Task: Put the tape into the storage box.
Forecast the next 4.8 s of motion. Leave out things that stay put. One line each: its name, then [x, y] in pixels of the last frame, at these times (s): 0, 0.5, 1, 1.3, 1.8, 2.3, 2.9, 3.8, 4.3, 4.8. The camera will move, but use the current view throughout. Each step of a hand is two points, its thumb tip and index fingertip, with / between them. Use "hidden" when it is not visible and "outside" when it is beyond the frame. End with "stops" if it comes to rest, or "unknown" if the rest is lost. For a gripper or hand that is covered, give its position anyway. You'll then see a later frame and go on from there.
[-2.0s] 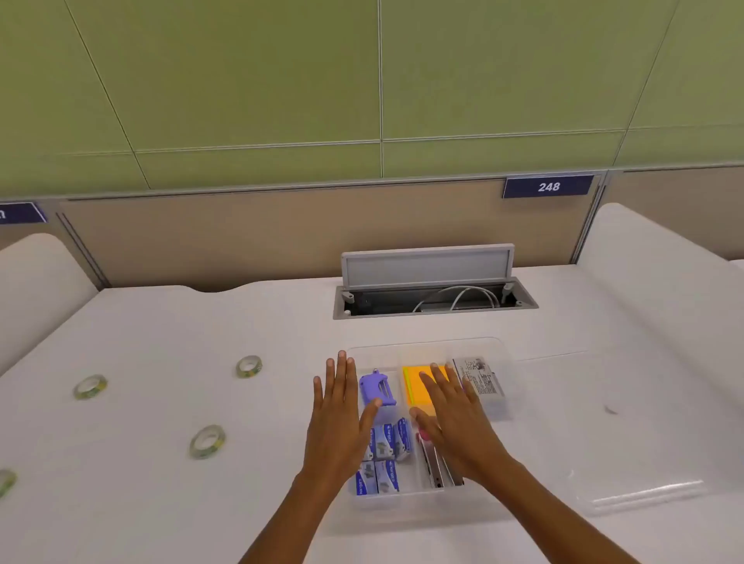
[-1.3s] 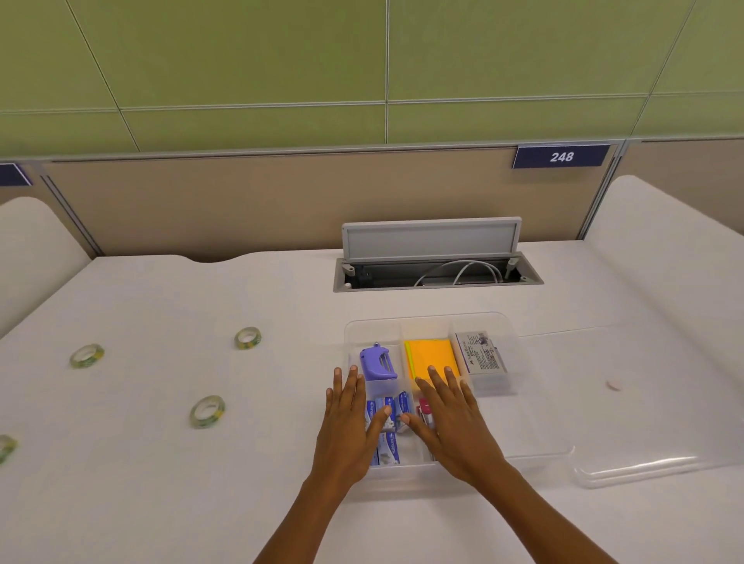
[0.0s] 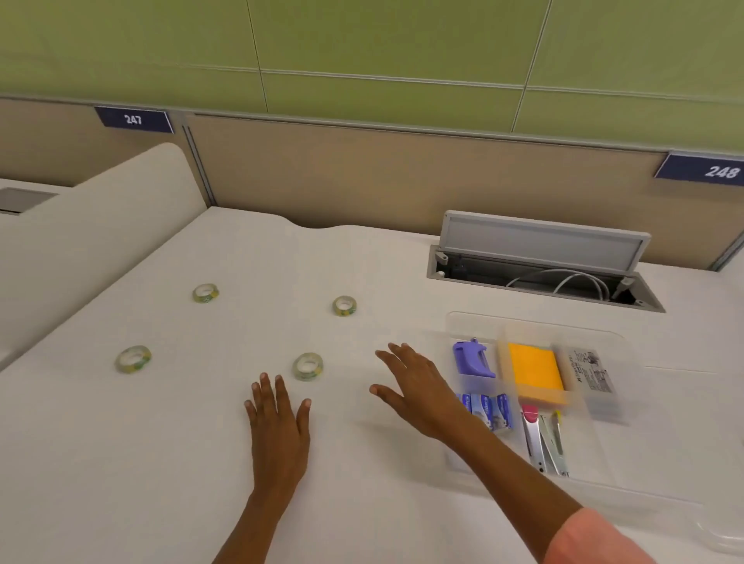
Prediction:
clear tape roll: [308, 366] [308, 366] [334, 391] [357, 394] [524, 380] [600, 413] [593, 421] [596, 426] [593, 427] [589, 428]
left hand: [308, 402]/[276, 379] [288, 402]/[271, 378] [290, 401]/[274, 377] [314, 404]/[300, 377] [470, 397]/[449, 357] [491, 414]/[461, 367] [490, 417]/[461, 369] [494, 416]/[456, 364] [397, 375]/[366, 345] [355, 381]/[327, 357]
right hand: [372, 384]/[377, 347] [313, 393]/[310, 360] [336, 401]/[341, 387] [357, 404]/[367, 388] [521, 399]/[532, 370] [596, 424]/[615, 405] [589, 435]/[603, 412] [605, 438]/[608, 408] [534, 374]/[526, 351] [392, 345]/[386, 328]

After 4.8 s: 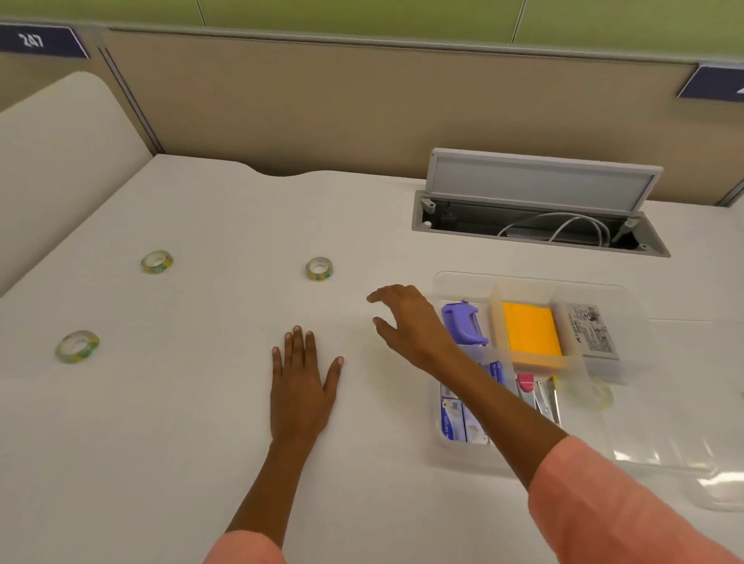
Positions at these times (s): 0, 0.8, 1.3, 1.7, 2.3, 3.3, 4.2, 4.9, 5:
clear tape roll: [319, 269] [327, 285] [356, 306] [462, 313] [620, 409] [609, 429] hidden [605, 436] [605, 436]
left hand: [337, 357]/[305, 330] [336, 356]/[304, 326] [337, 358]/[307, 326] [424, 361]/[398, 319] [500, 381]/[476, 333] [494, 379]/[469, 333] [459, 375]/[434, 329] [213, 391]/[185, 361] [170, 391]/[134, 366]
right hand: [377, 315]/[370, 295] [331, 297]/[337, 281] [356, 320]/[364, 293] [463, 333]/[481, 291] [612, 433]/[623, 399] [606, 449]/[612, 419] [581, 397]/[588, 374] [308, 368]/[307, 350] [277, 368]/[276, 351]

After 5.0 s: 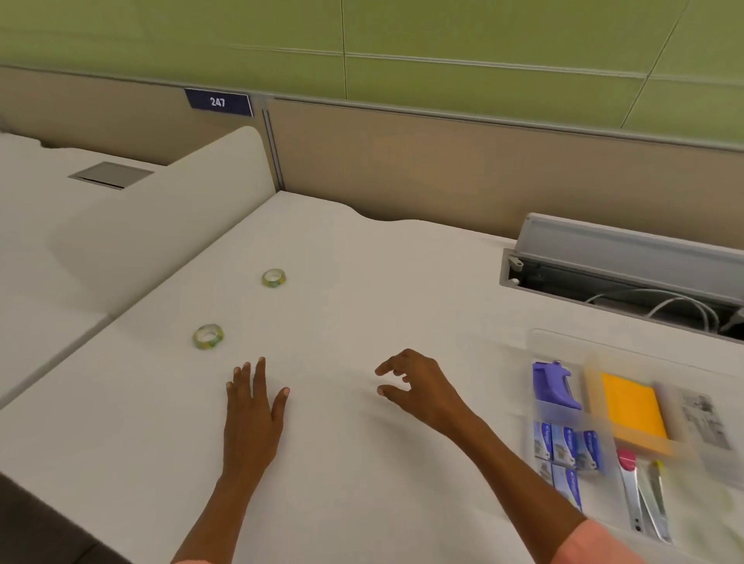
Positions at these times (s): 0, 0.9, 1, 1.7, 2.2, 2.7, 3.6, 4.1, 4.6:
clear tape roll: [208, 336] [204, 335] [206, 335] [312, 381] [472, 380] [729, 455] outside outside hidden
left hand: [282, 390]/[257, 362] [241, 375]/[198, 366] [241, 376]/[197, 367] [252, 389]/[229, 373] [427, 386]/[407, 354] [608, 455]/[592, 405] [614, 467]/[590, 407] [613, 468]/[585, 406] [602, 460]/[575, 397]
right hand: [379, 388]/[377, 372] [230, 347]/[215, 328] [224, 350]/[213, 332] [311, 393]/[324, 382] [465, 399]/[477, 354] [718, 475]/[743, 439] [740, 520]/outside outside [674, 451]/[677, 416]

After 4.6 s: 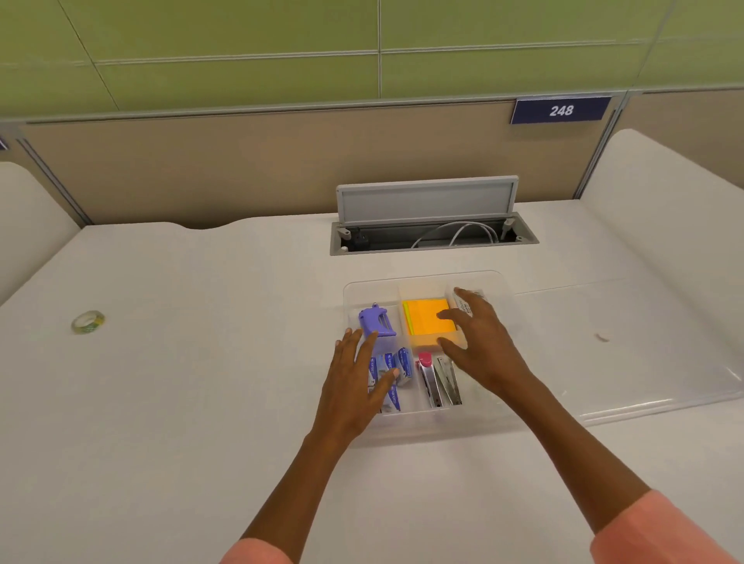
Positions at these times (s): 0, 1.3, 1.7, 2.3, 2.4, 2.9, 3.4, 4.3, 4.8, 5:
clear tape roll: [87, 322] [87, 322] [83, 321] [132, 342] [153, 348] [222, 368] [370, 320] [521, 378] stops
left hand: [396, 367]/[371, 327] [114, 398]/[83, 388] [113, 397]/[83, 387] [117, 398]/[84, 388] [116, 399]/[84, 388] [136, 396]/[113, 385] [328, 323]/[308, 298] [458, 366]/[440, 330] stops
right hand: [440, 339]/[439, 313] [134, 353]/[116, 325] [108, 341]/[82, 323] [132, 357]/[127, 339] [155, 354]/[153, 347] [221, 377]/[224, 366] [361, 337]/[363, 306] [506, 390]/[516, 367] [505, 392]/[519, 372] [515, 364]/[518, 346]

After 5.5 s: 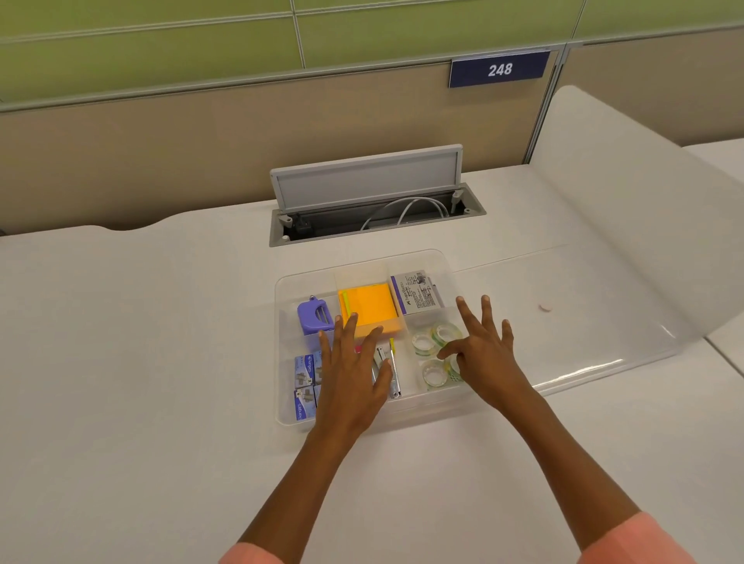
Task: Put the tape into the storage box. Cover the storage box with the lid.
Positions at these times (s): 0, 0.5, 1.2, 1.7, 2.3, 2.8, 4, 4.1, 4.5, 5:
clear plastic lid: [557, 314] [557, 314] [557, 314] [560, 313] [526, 168] [385, 253] [378, 331] stops
left hand: [392, 355]/[386, 326] [435, 360]/[433, 353] [435, 357]/[431, 347] [398, 352]/[392, 334] [333, 318]/[323, 296] [255, 300]/[264, 299] [284, 401]/[288, 383] [284, 401]/[289, 385] [275, 386]/[264, 365] [321, 289]/[295, 262]
right hand: [454, 357]/[438, 354] [460, 354]/[446, 351] [502, 338]/[515, 336] [498, 374]/[509, 372] [591, 199]/[603, 195] [488, 271]/[495, 263] [483, 351]/[476, 336] [483, 353]/[477, 337] [472, 349]/[481, 325] [403, 283]/[416, 243]

